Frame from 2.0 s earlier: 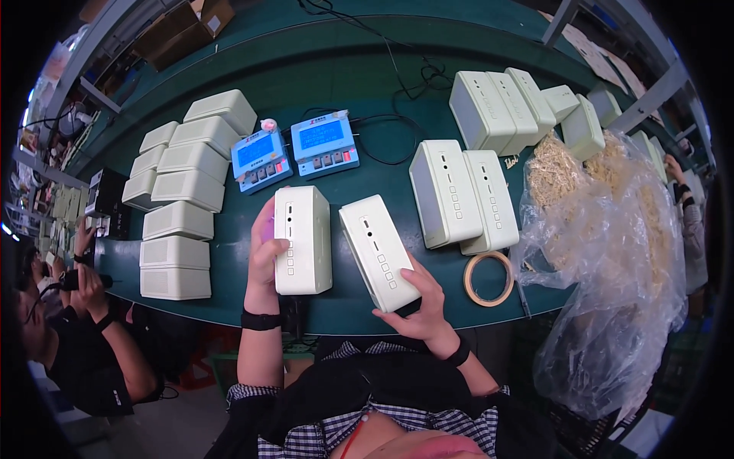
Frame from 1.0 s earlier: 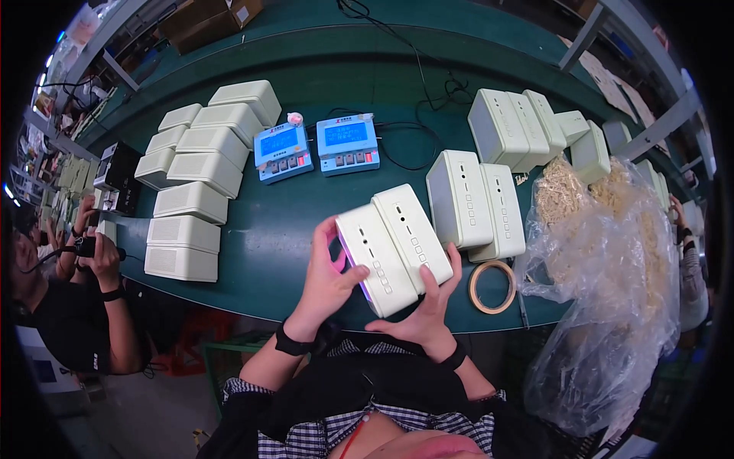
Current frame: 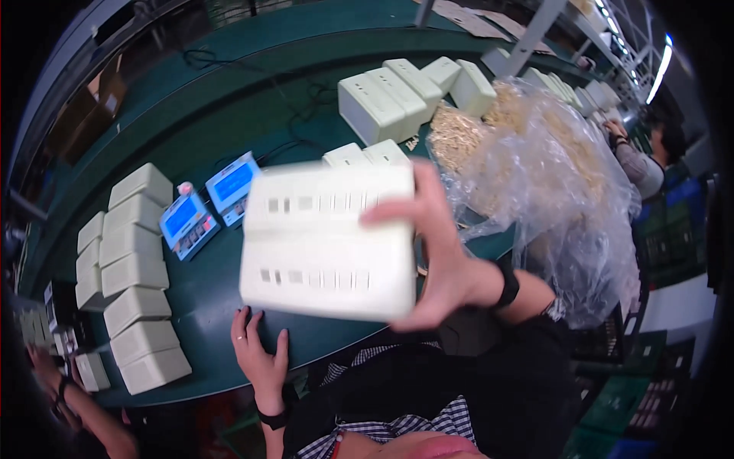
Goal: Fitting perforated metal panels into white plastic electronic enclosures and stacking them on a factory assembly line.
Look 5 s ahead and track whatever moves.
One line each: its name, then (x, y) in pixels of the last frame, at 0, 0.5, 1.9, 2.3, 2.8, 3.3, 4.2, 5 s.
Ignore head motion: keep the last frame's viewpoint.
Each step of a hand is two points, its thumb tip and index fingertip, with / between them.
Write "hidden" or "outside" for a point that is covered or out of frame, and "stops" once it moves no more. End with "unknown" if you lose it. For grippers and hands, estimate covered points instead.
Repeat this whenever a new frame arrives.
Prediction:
white speaker enclosure: (327, 273) (314, 12) (242, 153) stops
white speaker enclosure: (330, 201) outside (242, 126) stops
white speaker enclosure: (156, 371) (156, 371) (160, 362) (213, 344) (251, 314) (264, 290) (258, 294) (273, 298)
white speaker enclosure: (146, 341) (146, 341) (144, 329) (237, 315) (292, 316) (295, 321) (289, 324) (305, 334)
gold script logo badge: hidden hidden hidden hidden hidden hidden (503, 238) (286, 296)
left hand: (280, 334)/(257, 316) (276, 335)/(259, 322) (155, 327)/(117, 338) (262, 342)/(195, 300) (320, 353)/(276, 288) (285, 357)/(285, 291) (287, 357)/(283, 294) (248, 326)/(223, 296)
right hand: (383, 302)/(367, 208) outside (421, 175)/(356, 122) (330, 354)/(293, 293) (474, 262)/(473, 247) (478, 231)/(482, 221) (498, 236)/(502, 221) (275, 295)/(281, 285)

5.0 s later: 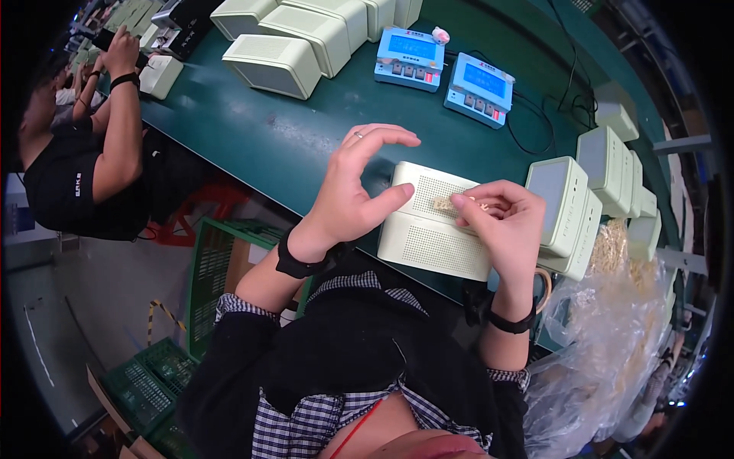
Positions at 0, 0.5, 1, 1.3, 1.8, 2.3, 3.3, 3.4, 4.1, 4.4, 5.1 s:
left hand: (402, 188)/(409, 143) (424, 189)/(426, 149) (432, 192)/(439, 160) (433, 193)/(438, 161) (436, 195)/(437, 179) (441, 198)/(438, 177) (445, 192)/(438, 178) (449, 192)/(439, 179) (391, 193)/(403, 159) (391, 198)/(404, 176) (357, 179)/(361, 157)
right hand: (455, 196)/(463, 194) (451, 191)/(462, 198) (451, 192)/(459, 202) (449, 196)/(461, 203) (479, 199)/(506, 192) (461, 202)/(468, 185) (465, 192)/(463, 176) (463, 193)/(462, 177) (598, 394)/(603, 371) (593, 317)/(595, 307) (601, 303)/(604, 298)

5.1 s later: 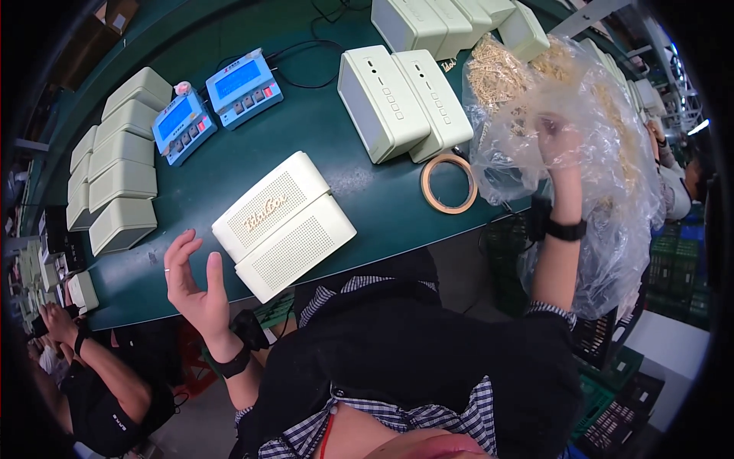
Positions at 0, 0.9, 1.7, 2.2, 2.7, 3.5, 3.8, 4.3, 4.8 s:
gold script logo badge: hidden (404, 197) (454, 65) stops
gold script logo badge: hidden hidden hidden hidden hidden (517, 60) (543, 29) (515, 40) (496, 49)
left hand: (212, 256)/(198, 241) (264, 282)/(241, 261) (225, 260)/(210, 245) (220, 273)/(206, 260) unknown
right hand: (537, 124)/(537, 118) (415, 200)/(414, 197) (515, 131)/(515, 121) (512, 138)/(516, 126) (544, 147)/(546, 143) (523, 61)/(517, 49) (544, 30)/(536, 13) (479, 40)/(479, 41) (481, 53)/(481, 45)

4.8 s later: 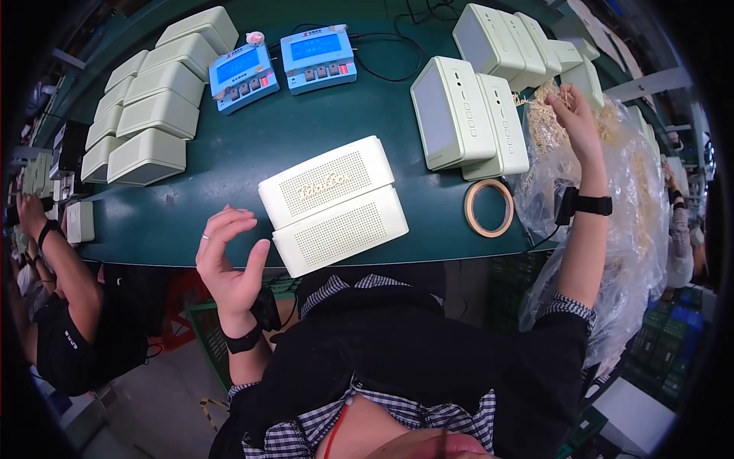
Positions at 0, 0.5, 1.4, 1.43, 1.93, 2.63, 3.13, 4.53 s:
gold script logo badge: (564, 99) (523, 127) (352, 244) (353, 244) (348, 236) (347, 236) (350, 236) (354, 231)
left hand: (263, 238)/(252, 223) (263, 238)/(251, 221) (292, 244)/(279, 226) (293, 244)/(280, 226) (323, 259)/(315, 241) (322, 256)/(318, 242) (326, 251)/(317, 242) (339, 234)/(270, 171)
right hand: (550, 98)/(552, 91) (580, 103)/(573, 87) (370, 245)/(416, 251) (370, 244)/(414, 251) (368, 231)/(404, 247) (366, 233)/(406, 245) (367, 236)/(409, 243) (369, 223)/(395, 170)

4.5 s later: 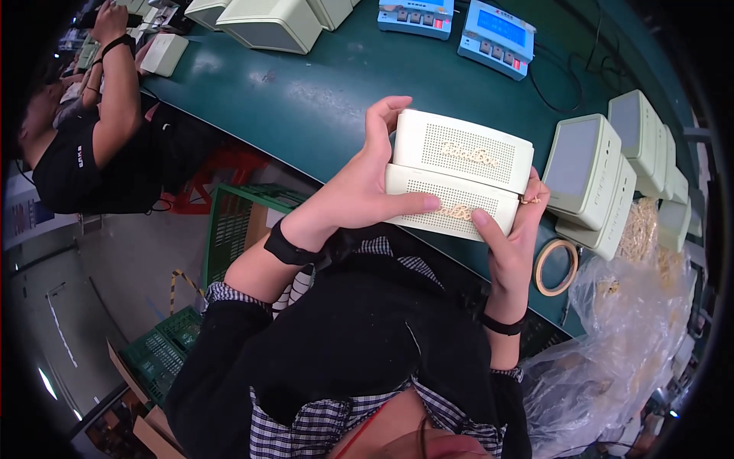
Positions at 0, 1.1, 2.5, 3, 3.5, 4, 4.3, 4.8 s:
white speaker enclosure: (463, 149) (490, 128) (345, 110) stops
white speaker enclosure: (451, 203) (466, 193) (445, 174) (443, 173) (442, 174) (442, 175) (441, 172) (496, 135)
gold script logo badge: (469, 153) (477, 170) hidden hidden hidden hidden hidden hidden
left hand: (443, 205)/(407, 102) (449, 188)/(518, 213) (332, 149)/(329, 95) (332, 150)/(328, 96) (331, 152)/(327, 96) (330, 150)/(327, 98) (349, 155)/(348, 71) (357, 158)/(363, 66)
right hand: (474, 213)/(520, 180) (473, 208)/(528, 154) (457, 221)/(476, 150) (455, 223)/(479, 159) (457, 222)/(479, 158) (457, 222)/(479, 160) (455, 220)/(474, 156) (477, 154)/(526, 133)

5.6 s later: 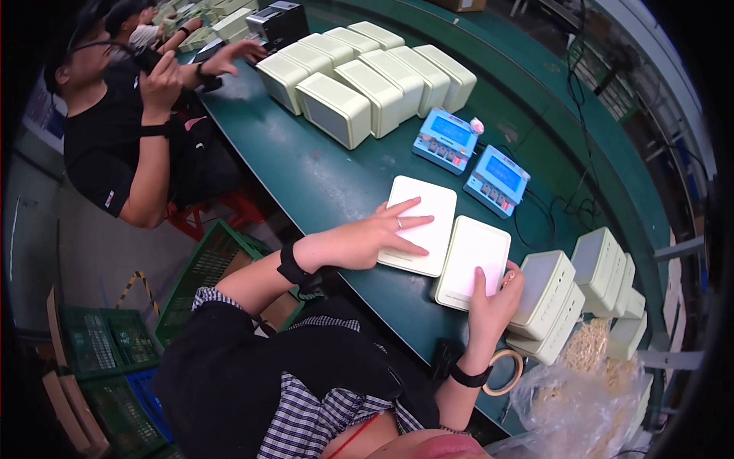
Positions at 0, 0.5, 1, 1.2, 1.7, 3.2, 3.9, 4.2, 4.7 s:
white speaker enclosure: (416, 226) (424, 221) (427, 222) (433, 212) stops
white speaker enclosure: (473, 265) (469, 265) (473, 263) (469, 261) (477, 259) (523, 276) stops
white speaker enclosure: (334, 110) (334, 110) (334, 110) (334, 110) (332, 115) (334, 180) (461, 292) (462, 282) (459, 279)
white speaker enclosure: (372, 95) (372, 95) (372, 95) (372, 95) (366, 99) (299, 222) (419, 312) (420, 301) (418, 300)
left hand: (377, 244)/(424, 253) (399, 221)/(428, 182) (413, 276)/(449, 225) (409, 147)/(405, 90) (374, 123)/(366, 81) (271, 222)/(328, 148) (388, 308)/(470, 279) (395, 296)/(473, 268) (396, 299)/(469, 269)
right hand: (481, 268)/(508, 263) (468, 266)/(495, 265) (476, 264)/(500, 262) (475, 263)/(501, 257) (488, 258)/(510, 254) (531, 415)/(522, 422) (541, 382)/(555, 378) (543, 381)/(551, 380) (535, 375)/(543, 379)

